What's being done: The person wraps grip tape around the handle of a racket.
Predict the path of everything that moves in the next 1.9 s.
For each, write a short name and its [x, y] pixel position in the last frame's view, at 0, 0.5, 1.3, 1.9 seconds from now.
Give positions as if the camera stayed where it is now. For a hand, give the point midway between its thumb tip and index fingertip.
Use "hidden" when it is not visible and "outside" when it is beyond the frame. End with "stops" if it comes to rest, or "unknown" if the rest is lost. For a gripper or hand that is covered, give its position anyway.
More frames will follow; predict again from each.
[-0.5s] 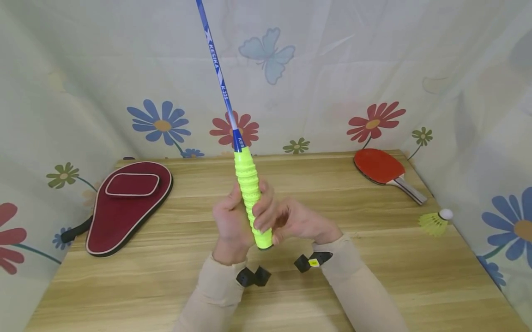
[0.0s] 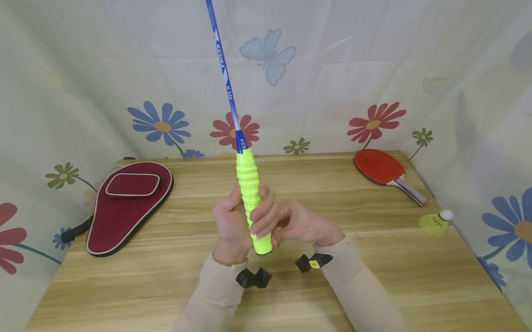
blue badminton racket with neon yellow grip: [219, 53] [241, 51] [189, 81] [236, 163]
left hand: [247, 190] [266, 173] [277, 175] [232, 203]
right hand: [258, 237] [279, 182] [285, 179] [329, 196]

